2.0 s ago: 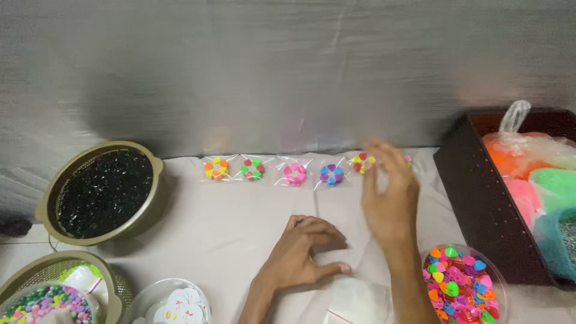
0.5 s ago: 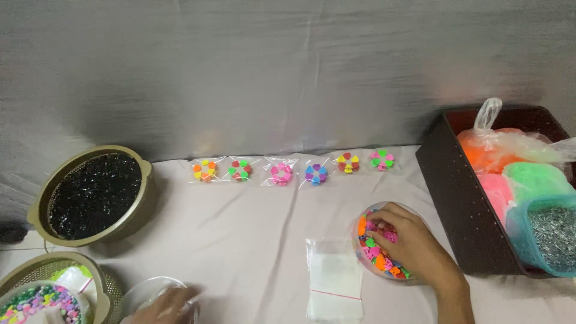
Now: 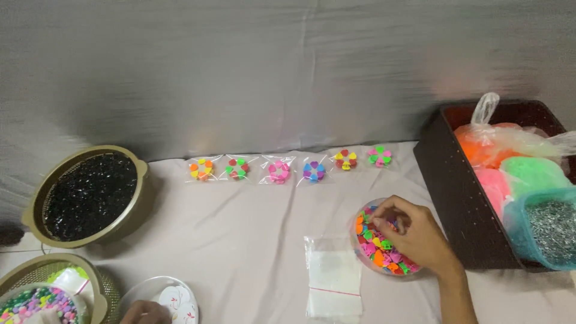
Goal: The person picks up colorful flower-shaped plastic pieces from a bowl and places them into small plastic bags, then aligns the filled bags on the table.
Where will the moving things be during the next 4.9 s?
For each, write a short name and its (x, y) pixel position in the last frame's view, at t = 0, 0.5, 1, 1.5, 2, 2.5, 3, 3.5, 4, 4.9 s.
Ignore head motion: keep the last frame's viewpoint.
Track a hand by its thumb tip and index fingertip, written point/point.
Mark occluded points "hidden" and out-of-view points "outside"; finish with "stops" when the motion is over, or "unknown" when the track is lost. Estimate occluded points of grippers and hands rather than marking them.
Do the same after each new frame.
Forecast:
small round white card: hidden (188, 314) (307, 225) (326, 227) (327, 225) (330, 227) (332, 229) (334, 234) (337, 237) (336, 239)
orange plastic piece: hidden (362, 215) (370, 215) (360, 220) (358, 222) (355, 216) (345, 222) (346, 227) (345, 232) (345, 236)
right hand: (375, 221)/(375, 221) (362, 232)/(360, 230) (372, 222)/(372, 211) (360, 229)/(361, 219) (358, 227)/(357, 220) (357, 218)/(357, 215) (347, 229)/(343, 219) (348, 230)/(341, 222) (351, 232)/(341, 223) (349, 235)/(342, 227)

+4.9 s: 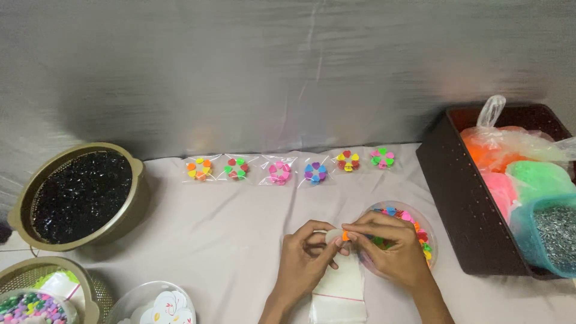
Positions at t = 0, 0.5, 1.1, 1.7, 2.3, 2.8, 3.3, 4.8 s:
small round white card: (336, 238) (338, 234) (335, 227) (334, 225) (333, 227) (336, 229) (341, 229) (341, 229)
orange plastic piece: (346, 236) (347, 230) (343, 223) (343, 223) (336, 239) (336, 240) (341, 241) (336, 240)
orange plastic piece: hidden hidden (365, 222) (370, 216) (356, 217) (360, 223) (353, 221) (349, 226)
left hand: (342, 240)/(337, 234) (350, 247)/(338, 227) (336, 233)/(335, 217) (330, 227)/(326, 223) (330, 229)/(337, 214) (331, 230)/(334, 220) (336, 233)/(333, 223) (332, 232)/(332, 226)
right hand: (349, 234)/(342, 226) (356, 230)/(344, 222) (381, 221)/(369, 218) (376, 219)/(376, 223) (362, 224)/(360, 224) (356, 226)/(360, 222) (358, 226)/(354, 224) (352, 231)/(349, 220)

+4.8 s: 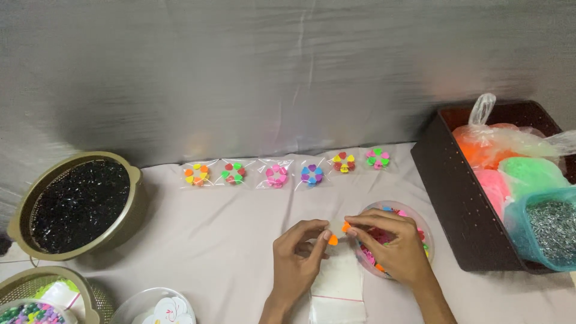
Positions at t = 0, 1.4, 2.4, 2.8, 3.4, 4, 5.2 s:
small round white card: (337, 229) (335, 228) (324, 226) (329, 228) (337, 235) (336, 234) (326, 226)
orange plastic piece: (333, 240) (329, 238) (316, 232) (318, 223) (330, 229) (326, 228) (332, 218)
orange plastic piece: (346, 227) (343, 224) (332, 232) (330, 238) (331, 246) (331, 245) (315, 226)
orange plastic piece: hidden hidden (372, 213) (354, 221) (348, 227) (346, 229) (332, 234)
left hand: (329, 233)/(329, 227) (324, 230)/(326, 225) (325, 229)/(331, 218) (327, 230)/(319, 217) (332, 236)/(332, 221) (331, 235)/(328, 220) (325, 227)/(317, 226)
right hand: (349, 231)/(346, 220) (368, 214)/(359, 202) (382, 215)/(371, 208) (351, 229)/(346, 209) (347, 234)/(349, 223) (344, 235)/(344, 225) (380, 230)/(375, 216)

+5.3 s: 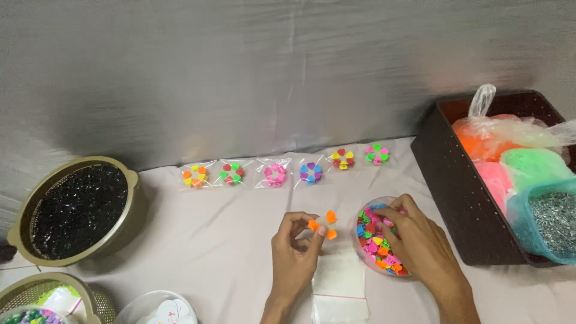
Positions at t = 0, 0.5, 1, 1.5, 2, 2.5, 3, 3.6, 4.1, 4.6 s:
small round white card: (325, 225) (328, 228) (332, 232) (337, 232) (341, 235) (341, 236) (342, 235) (332, 225) (324, 223) (330, 232)
orange plastic piece: (331, 217) (336, 222) (342, 231) (347, 232) (351, 236) (351, 236) (352, 237) (342, 222) (328, 213) (332, 222)
orange plastic piece: (313, 225) (317, 224) (324, 223) (330, 224) (335, 228) (336, 228) (337, 228) (322, 218) (313, 225) (319, 236)
red plastic piece: hidden hidden (369, 211) (350, 217) (347, 224) (349, 224) (347, 225) (332, 214) (316, 216) (319, 226)
red plastic piece: hidden hidden hidden hidden hidden hidden hidden hidden (374, 218) (350, 218)
left hand: (322, 226)/(315, 224) (328, 230)/(319, 221) (326, 229)/(327, 217) (330, 232)/(331, 218) (332, 236)/(337, 221) (334, 237)/(338, 220) (334, 237)/(338, 221) (327, 228)/(323, 216) (322, 225)/(324, 207) (334, 232)/(326, 222)
right hand: (376, 225)/(375, 213) (377, 223)/(385, 216) (366, 217)/(381, 219) (351, 228)/(353, 221) (351, 230)/(346, 219) (351, 228)/(348, 220) (348, 228)/(346, 220) (377, 225)/(367, 223) (374, 226)/(371, 221) (353, 226)/(346, 217)

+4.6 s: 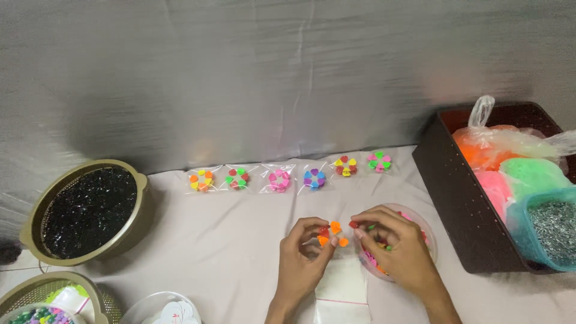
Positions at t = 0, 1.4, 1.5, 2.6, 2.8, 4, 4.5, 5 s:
small round white card: (334, 237) (334, 236) (335, 238) (345, 237) (347, 240) (345, 238) (344, 237) (334, 228)
orange plastic piece: (336, 227) (336, 226) (338, 228) (341, 228) (342, 231) (341, 229) (340, 229) (325, 220)
orange plastic piece: (323, 240) (321, 238) (323, 240) (339, 245) (341, 249) (340, 246) (338, 244) (332, 237)
orange plastic piece: (343, 242) (341, 243) (342, 245) (357, 237) (360, 241) (358, 240) (357, 239) (344, 222)
red plastic piece: (323, 231) (325, 229) (326, 231) (334, 233) (336, 238) (333, 234) (332, 235) (323, 231)
red plastic piece: (354, 224) (346, 233) (346, 235) (352, 230) (354, 233) (353, 232) (351, 232) (336, 217)
right hand: (356, 232)/(349, 222) (349, 237)/(344, 230) (348, 237)/(343, 231) (344, 240)/(344, 228) (343, 241)/(347, 231) (343, 241)/(348, 228) (344, 240)/(346, 228) (348, 237)/(347, 207)

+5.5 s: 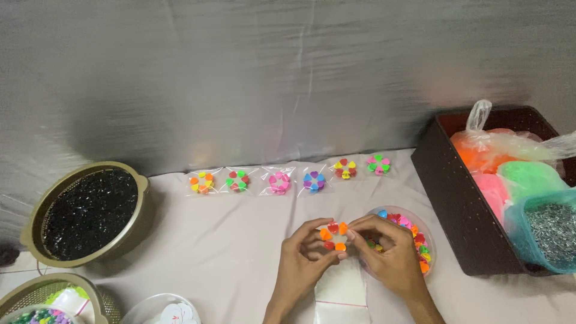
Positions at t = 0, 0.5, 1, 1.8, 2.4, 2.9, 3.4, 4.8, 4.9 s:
clear bowl of colorful pieces: (394, 245) (394, 245) (394, 245) (394, 245) (394, 245) (394, 245) (394, 245) (404, 250) (414, 254)
small round white card: (336, 237) (320, 234) (323, 230) (333, 237) (335, 238) (336, 239) (339, 241) (358, 234) (368, 234)
orange plastic piece: (325, 235) (310, 235) (312, 232) (322, 240) (324, 240) (325, 241) (328, 244) (352, 241) (360, 240)
orange plastic piece: (340, 247) (329, 242) (330, 238) (341, 243) (343, 245) (344, 246) (347, 249) (369, 237) (378, 237)
orange plastic piece: (342, 229) (322, 223) (323, 219) (333, 227) (336, 228) (337, 230) (341, 232) (351, 225) (363, 224)
red plastic piece: (333, 229) (313, 226) (314, 223) (325, 231) (327, 231) (328, 233) (331, 236) (347, 232) (357, 231)
red plastic piece: hidden hidden (416, 236) (358, 232) (364, 232) (353, 226) (352, 233) (362, 227) (374, 226)
small clear plastic bag: hidden hidden hidden hidden hidden hidden (342, 277) (336, 260) (334, 249)
left hand: (348, 254)/(335, 223) (322, 230)/(319, 217) (326, 236)/(323, 212) (344, 250)/(336, 221) (345, 250)/(340, 223) (345, 252)/(340, 224) (349, 254)/(343, 224) (337, 259)/(334, 253) (332, 248)/(326, 249)
right hand: (349, 234)/(347, 235) (422, 232)/(416, 224) (419, 242)/(416, 236) (356, 241)/(350, 228) (360, 236)/(365, 232) (356, 233)/(344, 218) (354, 239)/(353, 231) (357, 234)/(352, 212) (370, 232)/(367, 211)

